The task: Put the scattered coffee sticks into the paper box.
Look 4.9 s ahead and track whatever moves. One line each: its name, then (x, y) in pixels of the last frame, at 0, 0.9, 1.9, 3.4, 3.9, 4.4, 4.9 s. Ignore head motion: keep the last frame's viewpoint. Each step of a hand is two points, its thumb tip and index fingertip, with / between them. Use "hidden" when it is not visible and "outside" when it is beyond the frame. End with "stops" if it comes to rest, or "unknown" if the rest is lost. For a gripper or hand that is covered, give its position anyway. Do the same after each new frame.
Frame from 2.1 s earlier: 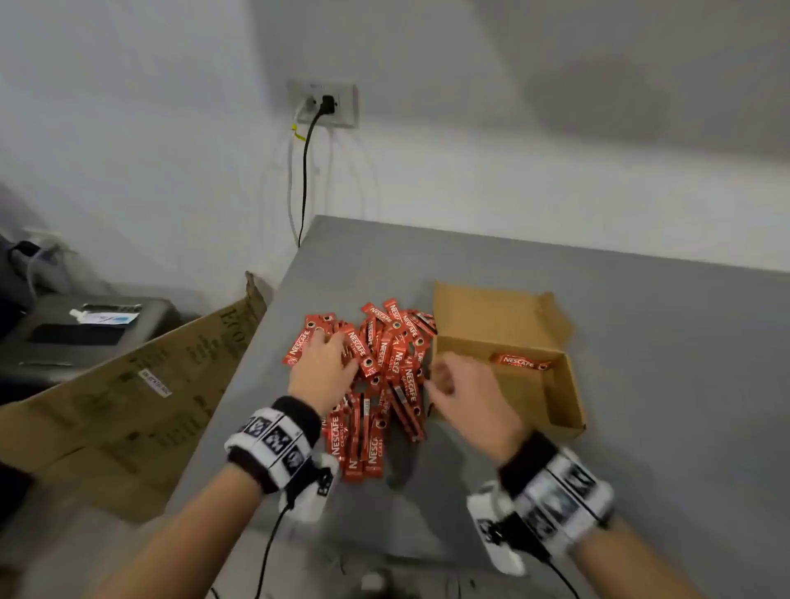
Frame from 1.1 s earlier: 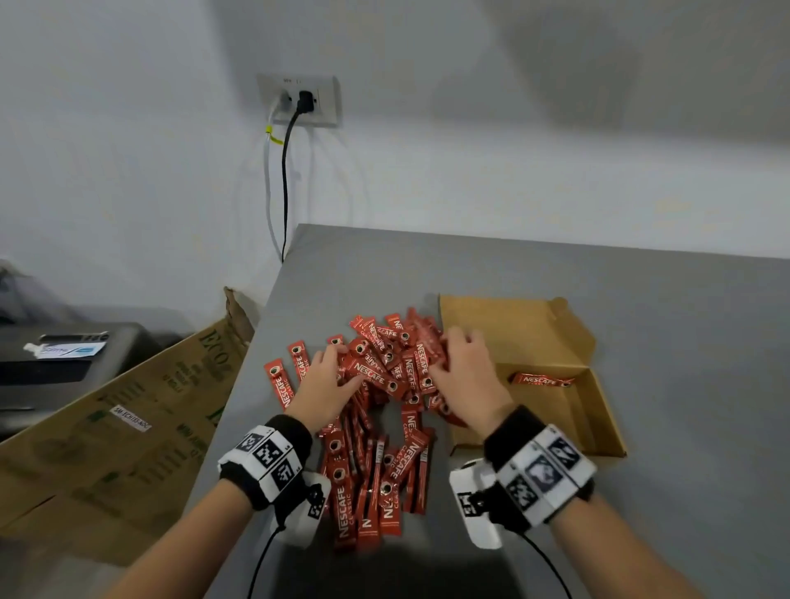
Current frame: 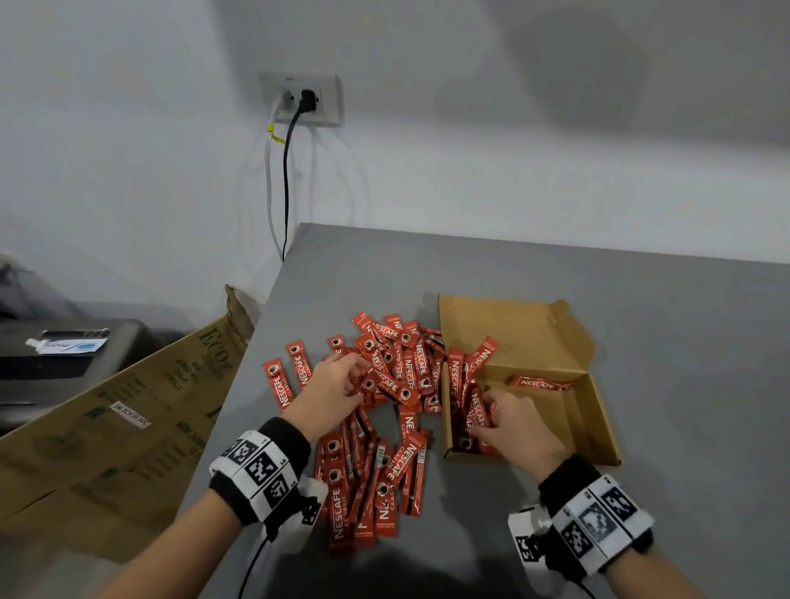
open brown paper box: (526, 380) (526, 380) (526, 380) (531, 373) (522, 352) stops
pile of red Nescafe coffee sticks: (380, 417) (395, 419) (393, 413) (381, 400) (384, 398) (380, 392) (419, 377)
left hand: (364, 393)/(372, 363) (393, 367)/(386, 343) (388, 382)/(384, 368) (362, 391)/(359, 368) (360, 379)/(353, 356) (347, 367)/(354, 353) (392, 362)/(397, 352)
right hand: (465, 423)/(477, 396) (417, 440)/(422, 432) (382, 449)/(381, 417) (451, 418)/(447, 409) (376, 386)/(399, 346) (368, 399)/(363, 373) (472, 355)/(472, 334)

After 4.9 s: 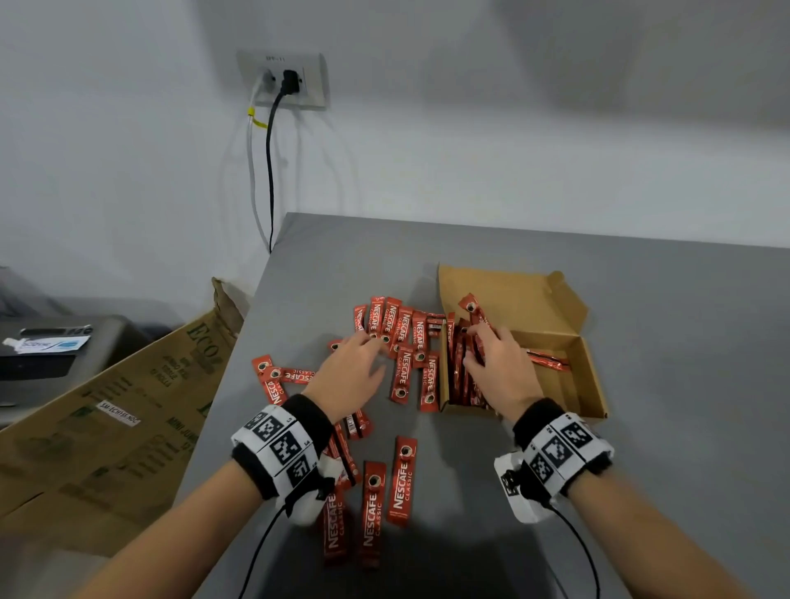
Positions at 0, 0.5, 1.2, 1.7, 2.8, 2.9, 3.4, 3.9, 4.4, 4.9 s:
pile of red Nescafe coffee sticks: (413, 371) (433, 363) (447, 359) (442, 350) (463, 358) (464, 363) (459, 353) (493, 367) (479, 361) (499, 364)
left hand: (386, 357)/(391, 346) (407, 364)/(412, 352) (405, 356)/(408, 351) (406, 361)/(411, 352) (416, 362)/(408, 340) (413, 359)/(408, 340) (424, 306)/(417, 309) (504, 357)/(499, 350) (431, 369)/(424, 326) (407, 353)/(414, 339)
right hand: (468, 348)/(467, 325) (481, 332)/(484, 305) (472, 308)/(473, 314) (457, 279)/(462, 288) (470, 369)/(465, 352) (474, 356)/(467, 344) (446, 313)/(446, 287) (506, 356)/(505, 360) (444, 345)/(446, 353) (367, 474)/(388, 423)

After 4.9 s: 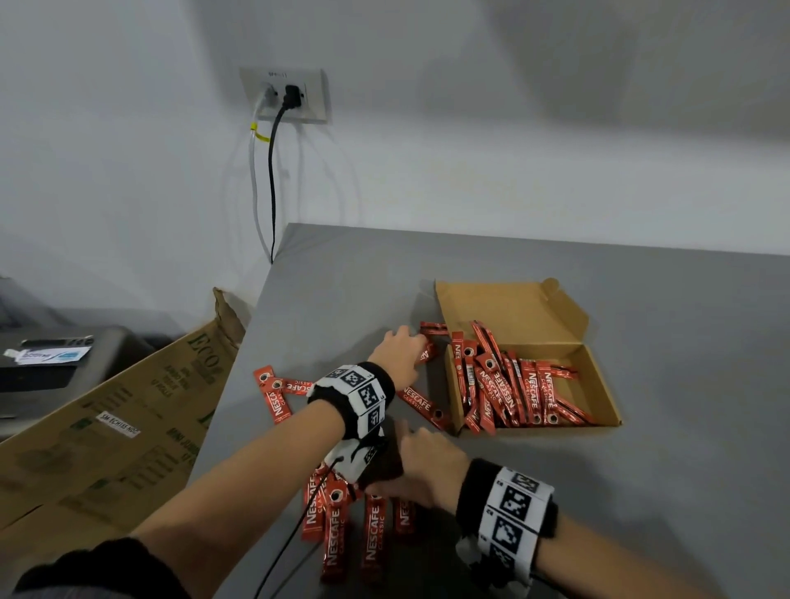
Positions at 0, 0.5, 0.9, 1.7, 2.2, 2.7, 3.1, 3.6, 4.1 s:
small bunch of red coffee sticks: (426, 351) (409, 348) (411, 379) (314, 367) (326, 364) (355, 360) (358, 366) (381, 420) (354, 432)
left hand: (409, 363)/(416, 350) (407, 368)/(405, 354) (402, 387)/(405, 378) (334, 378)/(302, 365) (346, 373)/(303, 363) (351, 377)/(338, 366) (341, 376)/(345, 376) (369, 413)/(400, 394) (349, 452)/(344, 427)
right hand: (369, 487)/(390, 435) (401, 424)/(387, 408) (390, 458)/(393, 420) (413, 313)/(409, 317) (388, 328)/(382, 331) (401, 328)/(396, 328) (401, 338)/(399, 334) (373, 333)/(377, 332) (399, 515)/(397, 455)

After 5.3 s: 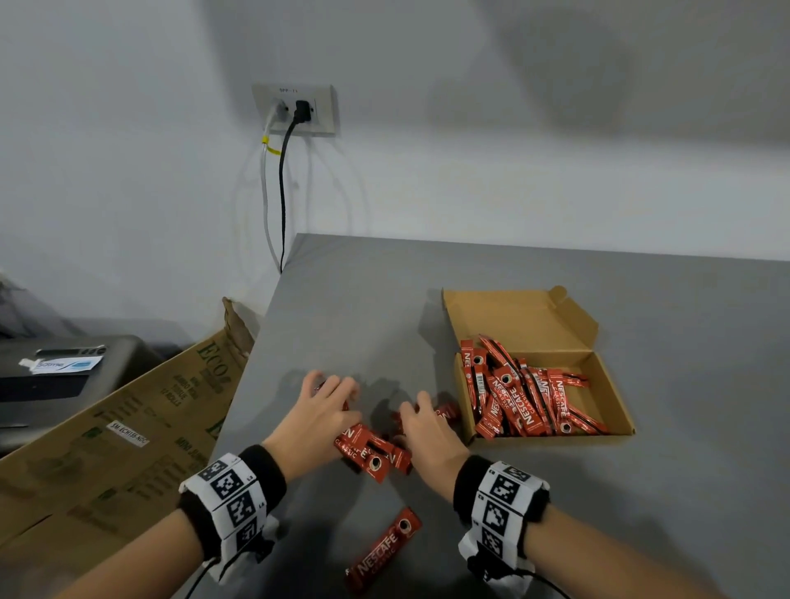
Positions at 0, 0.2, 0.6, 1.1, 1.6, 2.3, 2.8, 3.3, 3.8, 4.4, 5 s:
small bunch of red coffee sticks: (368, 450) (367, 446) (395, 355) (393, 312) (466, 317) (519, 326) (523, 353) hidden hidden hidden hidden
handful of red coffee sticks: (426, 417) (423, 425) (421, 450) (406, 431) (483, 369) hidden hidden hidden hidden hidden hidden
red Nescafe coffee stick: (383, 548) (383, 548) (383, 548) (383, 548) (383, 548) (383, 548) (383, 548) (383, 548) (382, 520) (490, 375) hidden
red Nescafe coffee stick: hidden hidden hidden hidden hidden hidden hidden (507, 446) (507, 446) (545, 547) (521, 379)
left hand: (347, 466)/(347, 441) (355, 471)/(349, 443) (394, 376)/(383, 359) (391, 334)/(386, 321) (465, 342)/(455, 336) (529, 360)/(512, 339) (528, 390)/(515, 323) (436, 511)/(400, 477) (412, 500)/(411, 491) (501, 352)/(495, 343) (457, 367)/(453, 355)
right hand: (413, 442)/(401, 417) (428, 450)/(406, 420) (411, 435)/(406, 414) (402, 401)/(394, 381) (478, 356)/(488, 338) (518, 330)/(516, 311) (512, 363)/(517, 344) (502, 363)/(523, 320) (509, 368)/(515, 335) (519, 525)/(563, 511) (515, 365)/(520, 343)

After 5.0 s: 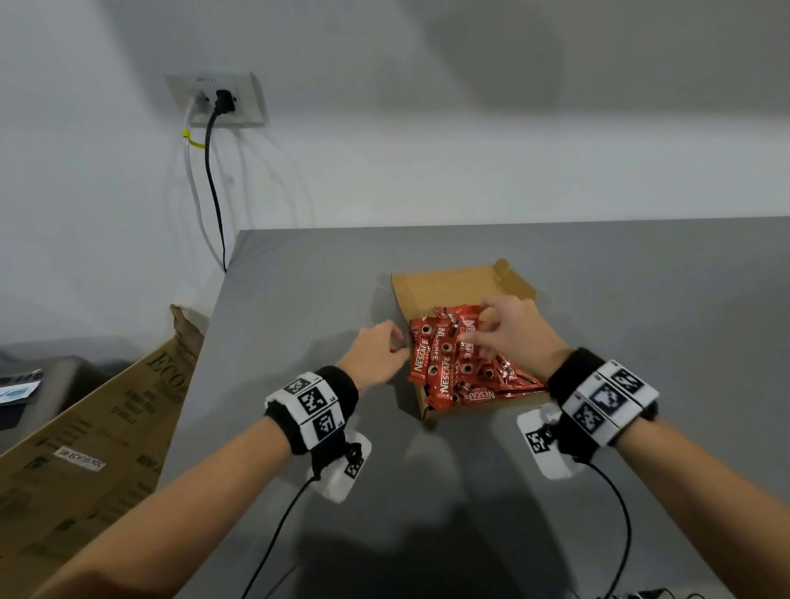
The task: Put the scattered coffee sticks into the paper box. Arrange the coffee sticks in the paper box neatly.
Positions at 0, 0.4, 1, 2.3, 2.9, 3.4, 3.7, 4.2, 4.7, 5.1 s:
open brown paper box: (476, 341) (476, 340) (413, 357) (405, 357) stops
pile of red Nescafe coffee sticks: (463, 359) (466, 360) (406, 380) (408, 379) (420, 386) (420, 389) (420, 391) (411, 396) stops
red Nescafe coffee stick: hidden hidden hidden hidden hidden (394, 430) (391, 512) stops
red Nescafe coffee stick: hidden hidden hidden hidden hidden hidden hidden (455, 345) (438, 367) (425, 378)
left hand: (406, 345)/(402, 335) (427, 360)/(409, 338) (353, 372)/(333, 338) (379, 357)/(361, 320) (436, 405)/(454, 336) (426, 409)/(437, 356) (422, 410)/(429, 361) (413, 418)/(417, 366) (420, 371)/(400, 386) (416, 366)/(414, 369)
right hand: (458, 336)/(462, 315) (525, 323)/(538, 314) (478, 366)/(480, 339) (454, 322)/(451, 308) (464, 375)/(449, 354) (459, 365)/(462, 358) (454, 374)/(455, 361) (475, 337)/(471, 337) (444, 332)/(451, 350) (438, 380)/(440, 377)

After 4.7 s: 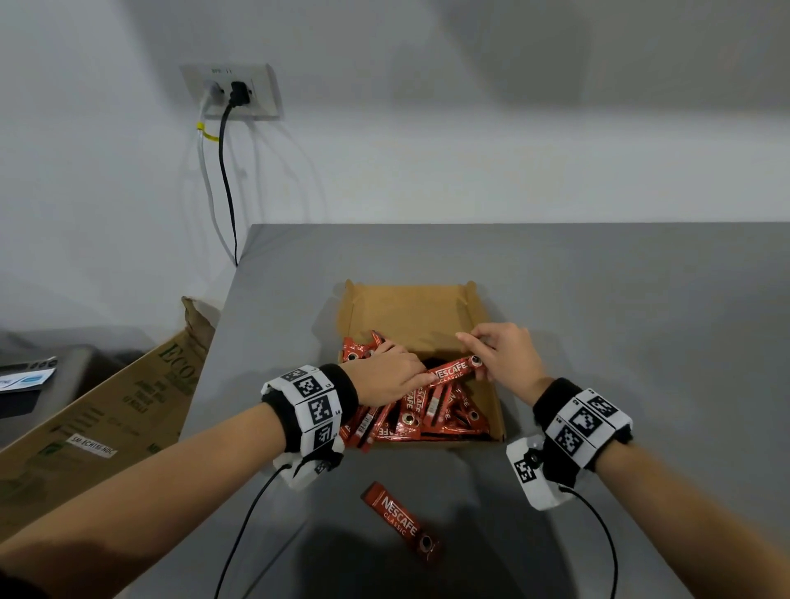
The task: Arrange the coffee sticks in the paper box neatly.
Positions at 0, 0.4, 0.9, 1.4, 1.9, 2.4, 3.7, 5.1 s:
red Nescafe coffee stick: (401, 522) (401, 522) (401, 522) (401, 522) (401, 522) (379, 558) hidden hidden
red Nescafe coffee stick: (451, 371) (436, 381) hidden hidden hidden hidden hidden hidden
red Nescafe coffee stick: hidden hidden hidden hidden hidden hidden (363, 349) (364, 266)
left hand: (431, 374)/(411, 388) (428, 369)/(425, 372) (428, 386)/(425, 373) (428, 389)/(434, 361) (430, 393)/(435, 358) (431, 393)/(435, 360) (428, 393)/(430, 373) (431, 403)/(429, 360)
right hand: (458, 335)/(464, 354) (450, 384)/(452, 380) (455, 361)/(457, 361) (451, 362)/(451, 363) (435, 395)/(443, 394) (407, 524)/(377, 505) (365, 326)/(354, 333) (449, 386)/(457, 380)

